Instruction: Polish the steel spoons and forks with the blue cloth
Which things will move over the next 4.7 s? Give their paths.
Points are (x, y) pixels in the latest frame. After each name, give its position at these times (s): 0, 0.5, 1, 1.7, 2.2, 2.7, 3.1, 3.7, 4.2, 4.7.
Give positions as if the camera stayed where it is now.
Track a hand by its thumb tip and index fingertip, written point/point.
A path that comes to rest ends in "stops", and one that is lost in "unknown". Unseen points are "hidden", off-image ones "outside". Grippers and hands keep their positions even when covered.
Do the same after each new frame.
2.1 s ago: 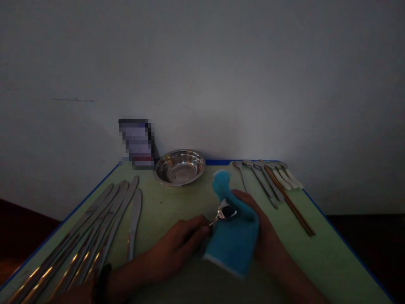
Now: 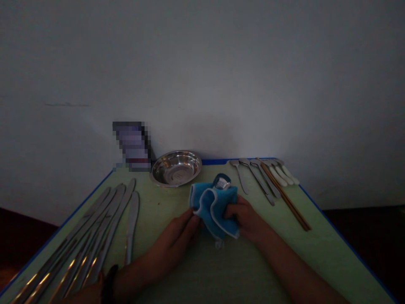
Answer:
blue cloth: (215, 208) (224, 196) (223, 201) (223, 208) (227, 213) (216, 201) (214, 198) (217, 205) (213, 201) (229, 190)
steel spoon: (214, 191) (202, 203) (199, 200) (204, 206) (206, 207) (205, 222) (206, 224) (208, 223) (201, 222) (210, 209)
left hand: (201, 218)/(203, 230) (198, 217)/(198, 230) (196, 214)/(196, 228) (200, 219)/(199, 232) (200, 222)/(199, 237) (205, 230)/(204, 241) (205, 233)/(200, 247) (205, 233)/(204, 244) (200, 225)/(206, 235) (191, 211)/(201, 208)
right hand: (224, 214)/(220, 202) (235, 179)/(220, 182) unknown

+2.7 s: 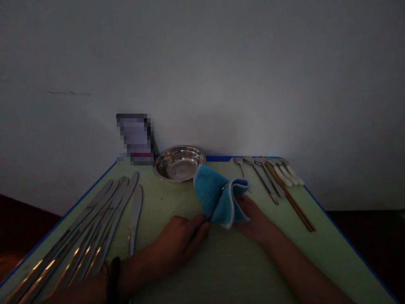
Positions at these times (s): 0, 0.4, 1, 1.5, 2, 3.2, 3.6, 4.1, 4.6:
blue cloth: (221, 198) (218, 195) (222, 202) (218, 198) (234, 188) (230, 189) (234, 187) (230, 192) (230, 209)
steel spoon: (209, 219) (210, 220) (212, 220) (205, 219) (215, 206) (216, 217) (222, 220) (221, 214) (232, 176)
left hand: (208, 226)/(207, 237) (209, 230)/(203, 243) (209, 230)/(208, 241) (205, 222)/(210, 232) (196, 208)/(205, 204) (202, 247)/(207, 249) (209, 255)/(213, 238) (211, 231)/(193, 228) (200, 214)/(193, 220)
right hand: (228, 199)/(225, 200) (228, 205)/(228, 192) (230, 192)/(226, 195) (226, 194)/(226, 191) (238, 181)/(234, 175) (237, 182)/(231, 182) (239, 180)/(236, 179) (234, 185)/(228, 180) (230, 191)/(221, 192)

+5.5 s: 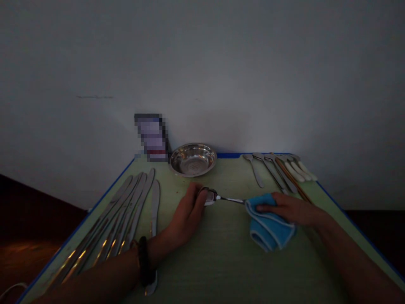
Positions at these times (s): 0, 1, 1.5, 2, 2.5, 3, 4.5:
blue cloth: (268, 224) (247, 238) (264, 225) (248, 245) (247, 238) (253, 197) (232, 203)
steel spoon: (232, 200) (222, 208) (223, 199) (222, 213) (219, 201) (205, 205) hidden
left hand: (206, 192)/(208, 195) (212, 199)/(217, 199) (203, 190)/(208, 189) (208, 197)/(216, 198) (213, 196)/(215, 195) (207, 186)/(211, 199) (227, 228)/(222, 238)
right hand: (255, 209)/(259, 214) (235, 218)/(248, 227) (253, 214)/(262, 221) (235, 229)/(250, 238) (235, 220)/(247, 231) (259, 178)/(253, 186) (234, 199)/(232, 189)

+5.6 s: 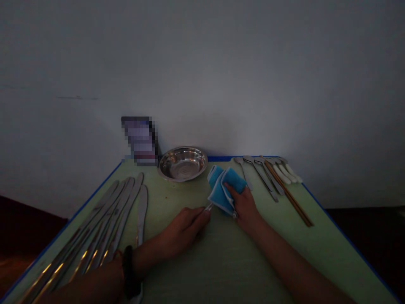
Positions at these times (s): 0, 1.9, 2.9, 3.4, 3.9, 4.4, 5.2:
blue cloth: (225, 189) (208, 170) (209, 192) (222, 185) (218, 188) (220, 189) (236, 181)
steel spoon: (209, 208) (196, 191) (206, 212) (212, 201) (205, 203) (207, 194) (209, 188)
left hand: (212, 212)/(205, 233) (193, 198)/(199, 212) (207, 223)/(201, 236) (205, 211)/(197, 233) (208, 209)/(203, 225) (204, 205)/(200, 220) (203, 201)/(198, 220)
right hand: (225, 182)/(223, 179) (209, 160)/(205, 159) (219, 176)/(210, 177) (232, 173)/(223, 172) (223, 181)/(218, 175) (226, 188)/(223, 186) (237, 179)/(223, 176)

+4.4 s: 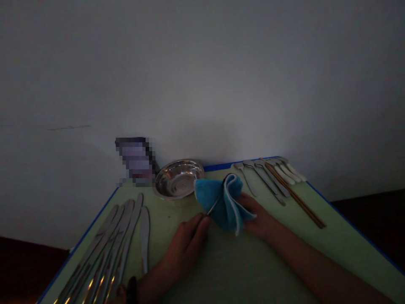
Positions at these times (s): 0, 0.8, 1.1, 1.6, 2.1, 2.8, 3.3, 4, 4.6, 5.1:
blue cloth: (224, 203) (239, 190) (239, 190) (226, 194) (227, 194) (228, 193) (229, 193) (227, 199) (228, 195) (228, 196)
steel spoon: (211, 209) (213, 202) (214, 204) (211, 220) (215, 220) (214, 218) (215, 220) stops
left hand: (210, 221)/(207, 239) (208, 218)/(205, 239) (210, 219)/(208, 239) (214, 222)/(210, 244) (216, 226)/(212, 247) (213, 225)/(209, 247) (215, 228)/(210, 249) stops
right hand: (230, 201)/(227, 198) (240, 189)/(226, 187) (244, 180)/(228, 180) (229, 188)/(223, 185) (232, 188)/(224, 188) (231, 187)/(229, 197) (232, 186)/(229, 196) (226, 196)/(223, 191) (231, 187)/(227, 198) (231, 193)/(232, 196)

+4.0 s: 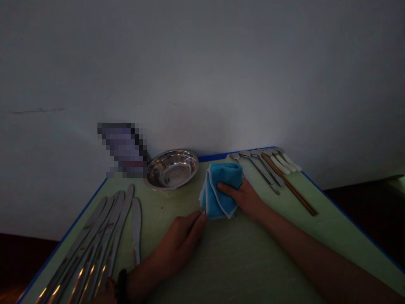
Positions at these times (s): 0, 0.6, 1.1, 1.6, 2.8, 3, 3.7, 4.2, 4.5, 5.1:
blue cloth: (221, 189) (222, 185) (222, 186) (222, 180) (223, 180) (227, 187) (249, 227) (251, 225) (239, 231) (246, 224)
steel spoon: (204, 214) (207, 210) (207, 212) (209, 208) (216, 211) (215, 213) (213, 219) (215, 221) (208, 225) (213, 220)
left hand: (208, 218)/(204, 239) (207, 216)/(202, 238) (209, 218)/(204, 239) (208, 219)/(204, 238) (214, 227)/(212, 245) (211, 223)/(208, 243) (200, 212)/(199, 233) (202, 215)/(202, 233) (204, 216)/(204, 235) (198, 215)/(210, 229)
right hand: (220, 186)/(217, 181) (226, 177)/(222, 188) (226, 183)/(226, 187) (225, 177)/(219, 179) (225, 177)/(221, 178) unknown

